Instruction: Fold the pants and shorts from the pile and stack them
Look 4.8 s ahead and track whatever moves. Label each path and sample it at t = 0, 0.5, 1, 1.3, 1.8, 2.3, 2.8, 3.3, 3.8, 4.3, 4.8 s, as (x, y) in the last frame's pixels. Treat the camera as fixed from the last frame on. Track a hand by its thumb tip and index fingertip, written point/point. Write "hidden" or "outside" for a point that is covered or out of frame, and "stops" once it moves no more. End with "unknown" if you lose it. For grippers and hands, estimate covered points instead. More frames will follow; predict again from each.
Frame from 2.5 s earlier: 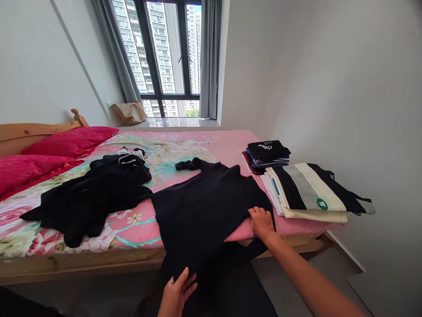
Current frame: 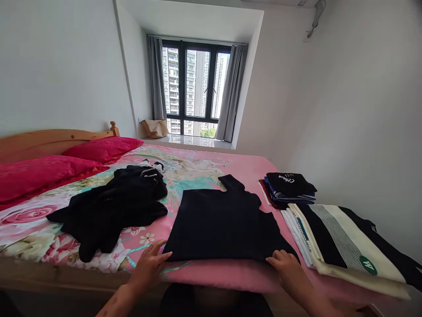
black long-sleeved shirt: (223, 225) (221, 235) (224, 237) (226, 233) stops
left hand: (168, 259)/(170, 253) (176, 245)/(179, 235) (193, 243)/(194, 230) (193, 243)/(194, 230) (193, 242)/(193, 229) (193, 242)/(194, 229) (194, 242)/(195, 231) stops
right hand: (285, 266)/(267, 261) (245, 254)/(238, 246) (290, 252)/(288, 253) (300, 299)/(297, 309) (299, 267)/(297, 275) (322, 300)/(315, 303) (273, 250)/(278, 245) (277, 252)/(280, 246) (279, 254)/(281, 248) stops

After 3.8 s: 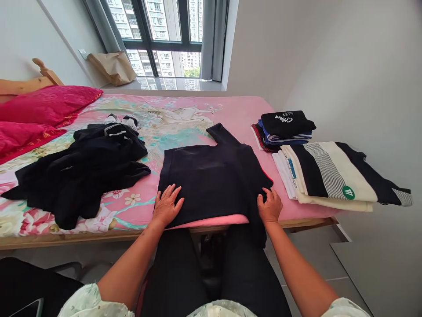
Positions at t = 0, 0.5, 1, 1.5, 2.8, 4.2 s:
left hand: (181, 198)/(180, 187) (181, 198)/(180, 187) (181, 198)/(180, 187) (181, 199)/(180, 189) (147, 224)/(155, 213) unknown
right hand: (261, 194)/(264, 188) (262, 195)/(264, 188) (262, 195)/(263, 188) (262, 197)/(264, 190) (260, 196)/(264, 189) (275, 176)/(274, 176)

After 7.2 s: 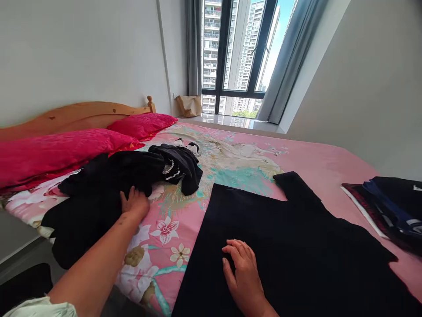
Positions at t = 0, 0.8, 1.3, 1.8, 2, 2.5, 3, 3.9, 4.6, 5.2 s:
right hand: (227, 259)/(222, 251) (228, 254)/(226, 242) (357, 265)/(357, 249) (300, 265)/(298, 242) (298, 265)/(297, 241) (299, 265)/(298, 243) (300, 265)/(298, 244) (285, 245)/(283, 233) (257, 209)/(257, 199) (239, 219)/(239, 204)

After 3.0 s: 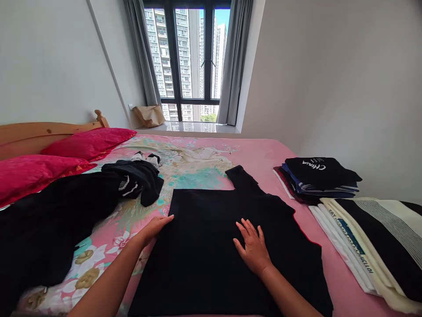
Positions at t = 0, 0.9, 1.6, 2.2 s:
right hand: (237, 238)/(237, 223) (226, 227)/(228, 218) (209, 205)/(211, 197) (194, 217)/(196, 205)

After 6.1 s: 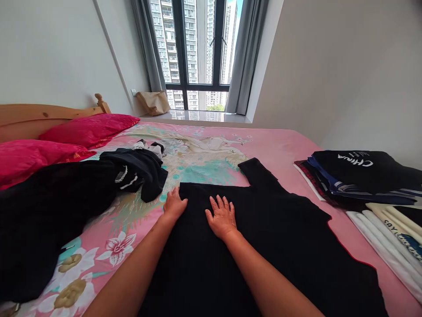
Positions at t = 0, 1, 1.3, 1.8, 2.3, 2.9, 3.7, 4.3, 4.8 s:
left hand: (190, 197)/(182, 185) (200, 189)/(199, 183) (202, 185)/(194, 181) (181, 263)/(185, 236) (192, 305)/(188, 262) (218, 305)/(211, 264) (174, 293)/(166, 258) (198, 291)/(190, 253) (199, 271)/(188, 240)
right hand: (207, 210)/(211, 197) (247, 205)/(245, 193) (257, 197)/(261, 188) (305, 248)/(304, 229) outside/(292, 283) outside/(262, 285) (314, 298)/(309, 265) (366, 273)/(368, 256) (261, 274)/(251, 242)

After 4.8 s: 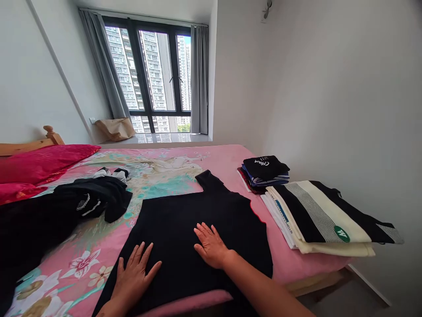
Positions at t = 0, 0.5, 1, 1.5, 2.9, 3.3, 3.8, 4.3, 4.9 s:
left hand: (157, 262)/(149, 244) (157, 263)/(150, 245) (156, 264)/(150, 246) (156, 263)/(150, 245) (199, 234)/(200, 223) (249, 244)/(247, 227) (206, 242)/(204, 221) (240, 220)/(238, 209) (177, 216)/(172, 207)
right hand: (195, 245)/(193, 229) (244, 207)/(249, 201) (222, 212)/(224, 205) (209, 217)/(209, 208) (253, 229)/(253, 219) stops

